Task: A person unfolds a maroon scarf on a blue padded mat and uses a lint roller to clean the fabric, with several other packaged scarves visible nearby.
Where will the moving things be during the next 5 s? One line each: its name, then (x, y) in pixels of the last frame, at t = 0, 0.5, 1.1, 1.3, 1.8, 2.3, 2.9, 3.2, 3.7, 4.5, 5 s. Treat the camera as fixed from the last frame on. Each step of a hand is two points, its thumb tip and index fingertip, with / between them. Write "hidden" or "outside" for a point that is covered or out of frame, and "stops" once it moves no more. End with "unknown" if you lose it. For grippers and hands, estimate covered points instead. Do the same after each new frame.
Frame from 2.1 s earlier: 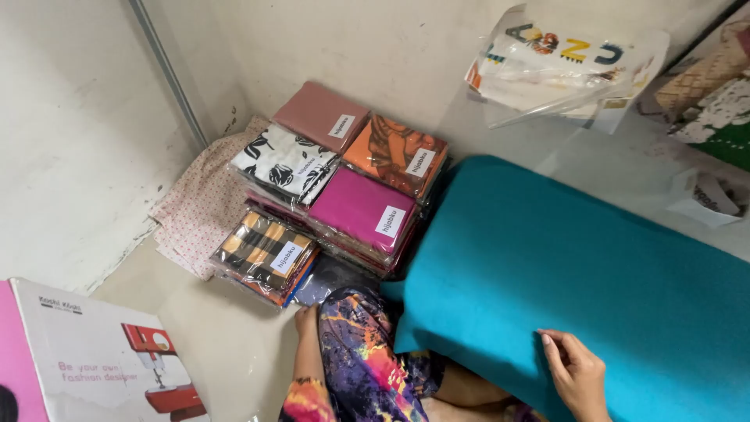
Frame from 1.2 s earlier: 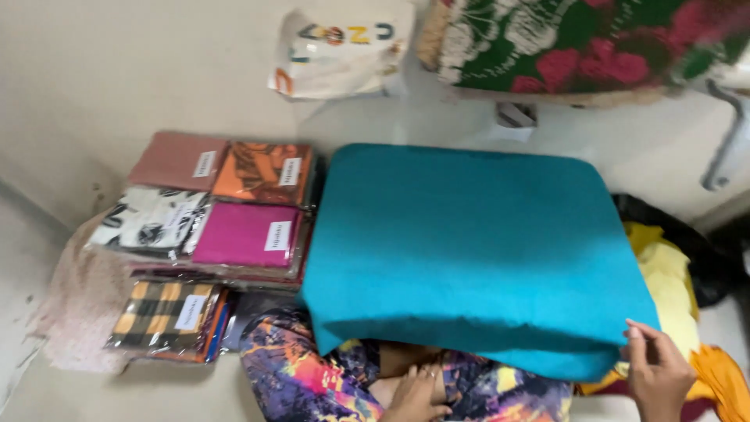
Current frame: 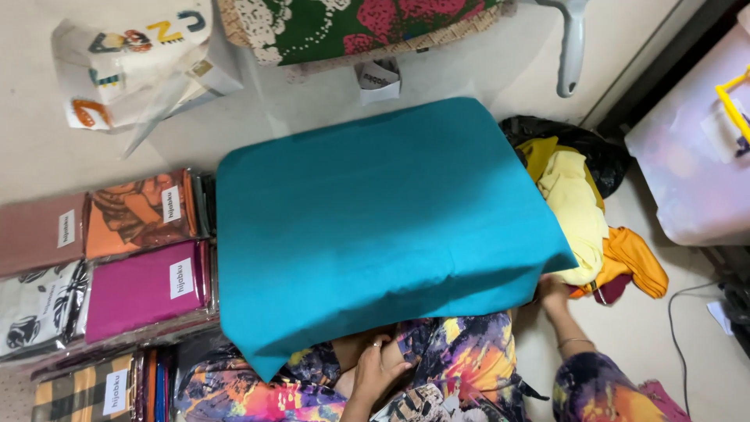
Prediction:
maroon scarf with beaded trim: (592, 290) (646, 261) (515, 330) (503, 341) (484, 346) (363, 351) (385, 301) (385, 294) (365, 306) (381, 306) (378, 314)
golden orange scarf: (633, 260) (613, 290) (566, 359) (574, 359) (585, 311) (553, 330) stops
left hand: (411, 363)/(390, 339) (404, 359)/(393, 357) (503, 394)/(501, 345) (450, 346)/(455, 329) (423, 321)/(435, 321) (175, 407)/(191, 380) (256, 237)/(249, 228) (265, 243)/(259, 233) (236, 295)/(249, 276) (249, 294)/(258, 283) (250, 293)/(242, 294)
right hand: (557, 279)/(552, 274) (742, 257)/(738, 252) (488, 346)/(476, 342) (506, 333)/(490, 319) (520, 368)/(506, 310) (532, 352)/(530, 353) (515, 220)/(522, 218) (524, 223)/(530, 218) (532, 262)/(534, 256) (496, 223)/(494, 216) (511, 228)/(506, 226)

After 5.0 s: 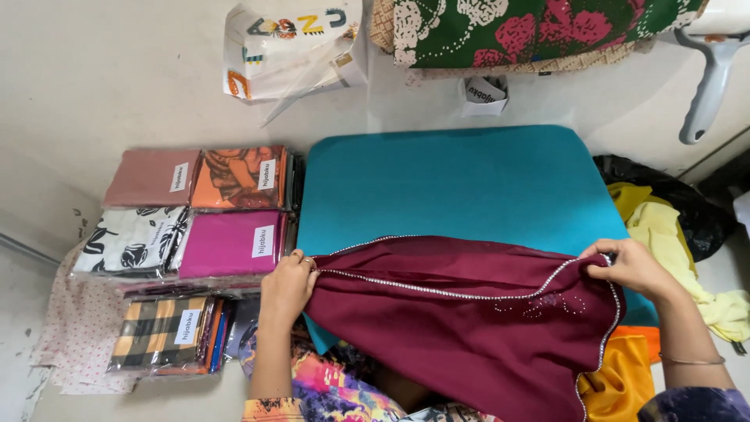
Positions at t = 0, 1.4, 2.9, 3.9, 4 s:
maroon scarf with beaded trim: (463, 319) (485, 269) (464, 288) (458, 246) (458, 247)
left hand: (317, 272)/(309, 271) (246, 154)/(234, 132) (308, 363)/(297, 335) (324, 240)/(310, 235) (323, 237)/(311, 224)

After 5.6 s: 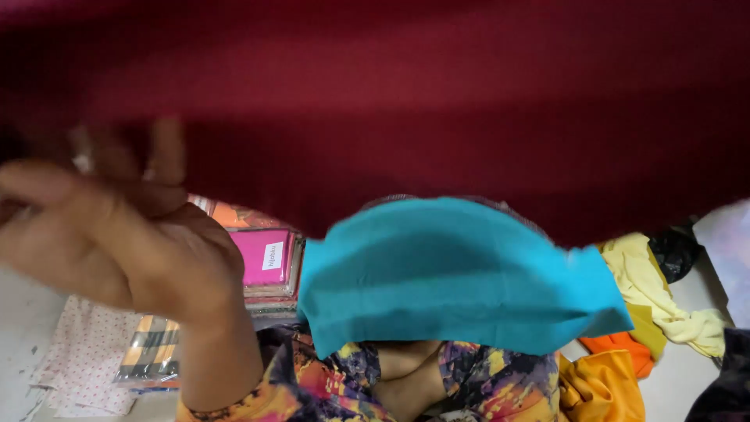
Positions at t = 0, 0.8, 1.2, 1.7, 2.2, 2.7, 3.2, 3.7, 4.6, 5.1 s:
maroon scarf with beaded trim: (410, 105) (458, 248) (444, 242) (446, 246) (440, 252) (440, 259) (442, 261) (438, 269) (441, 253) (441, 253)
left hand: (45, 177)/(65, 178) (335, 180)/(322, 180) (349, 190)/(337, 185) (350, 205)/(334, 191) (310, 340)/(299, 341) (320, 356)/(314, 356) (314, 362)/(322, 358) (303, 368)/(302, 362) (305, 348)/(290, 341) (382, 260)/(366, 239)

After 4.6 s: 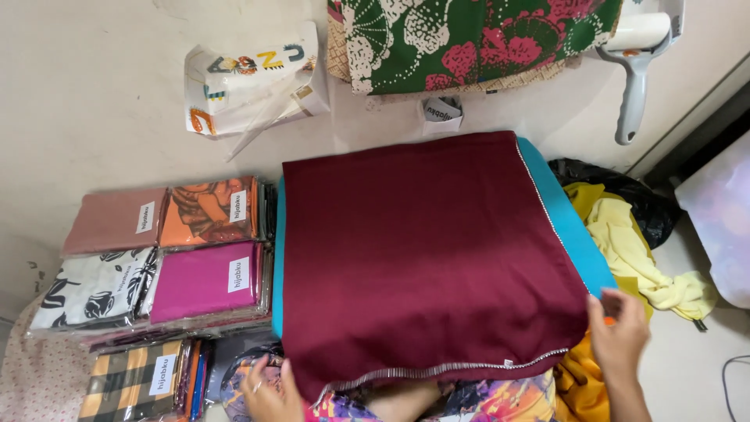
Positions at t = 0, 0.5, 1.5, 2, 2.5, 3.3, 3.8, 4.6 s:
gray-handled lint roller: (635, 61) (635, 61) (635, 61) (635, 61) (487, 122) (305, 196) (325, 223) (360, 240)
left hand: (289, 360)/(272, 353) (361, 257)/(342, 235) (356, 258)/(337, 236) (356, 256)/(338, 234) (350, 253)/(331, 235) (304, 261)/(299, 244) (307, 260)/(302, 242) (332, 251)/(327, 232)
right hand: (589, 296)/(598, 292) (460, 227)/(461, 200) (536, 156)/(545, 137) (659, 104)/(637, 96) (662, 148)/(652, 174) (331, 215)/(332, 199) (351, 244)/(355, 227) (388, 258)/(393, 241)

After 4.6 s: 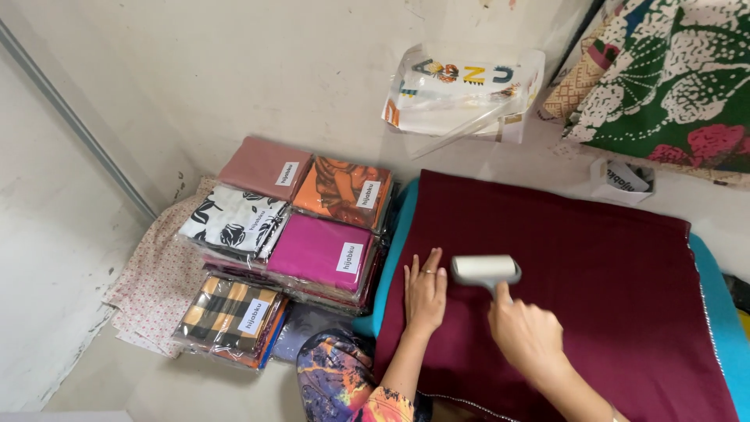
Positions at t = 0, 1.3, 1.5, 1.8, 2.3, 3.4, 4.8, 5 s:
gray-handled lint roller: (487, 275) (613, 239) (625, 291) (659, 246) (545, 291) (446, 226) (579, 302) (624, 274)
left hand: (441, 270)/(439, 249) (461, 285)/(444, 256) (460, 286)/(444, 257) (461, 287)/(442, 255) (436, 270)/(427, 248) (428, 277)/(418, 256) (449, 292)/(426, 258) (449, 292)/(426, 259)
right hand: (497, 303)/(506, 287) (613, 267)/(623, 261) (623, 319)/(635, 311) (658, 269)/(671, 266) (577, 334)/(577, 295) (454, 256)/(458, 235) (582, 339)/(597, 309) (625, 305)/(639, 290)

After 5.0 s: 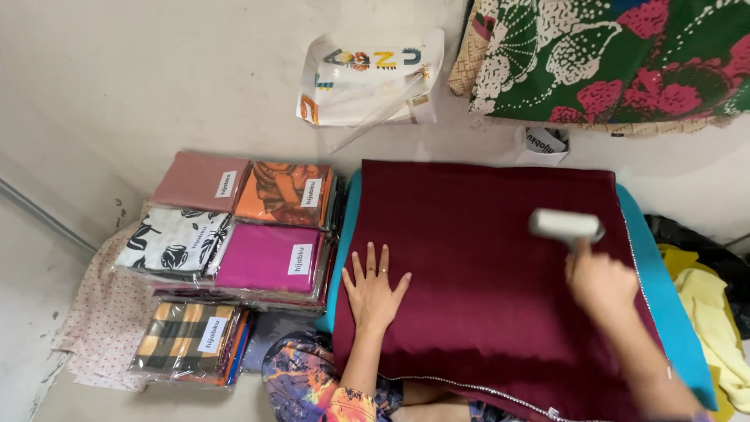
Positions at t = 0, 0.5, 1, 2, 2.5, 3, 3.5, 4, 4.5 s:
gray-handled lint roller: (567, 230) (596, 242) (487, 279) (405, 221) (400, 204) (465, 178) (531, 186) (583, 199) (610, 275)
left hand: (409, 275)/(383, 246) (407, 274)/(382, 246) (355, 270)/(349, 243) (388, 267)/(372, 242) (391, 265)/(378, 246) (392, 268)/(380, 245) (392, 272)/(379, 247) stops
right hand: (572, 259)/(584, 243) (599, 270)/(612, 260) (521, 316)/(511, 281) (419, 248)/(417, 228) (410, 230)/(414, 216) (468, 203)/(476, 191) (530, 212)/(541, 200) (582, 225)/(591, 218) (618, 311)/(628, 291)

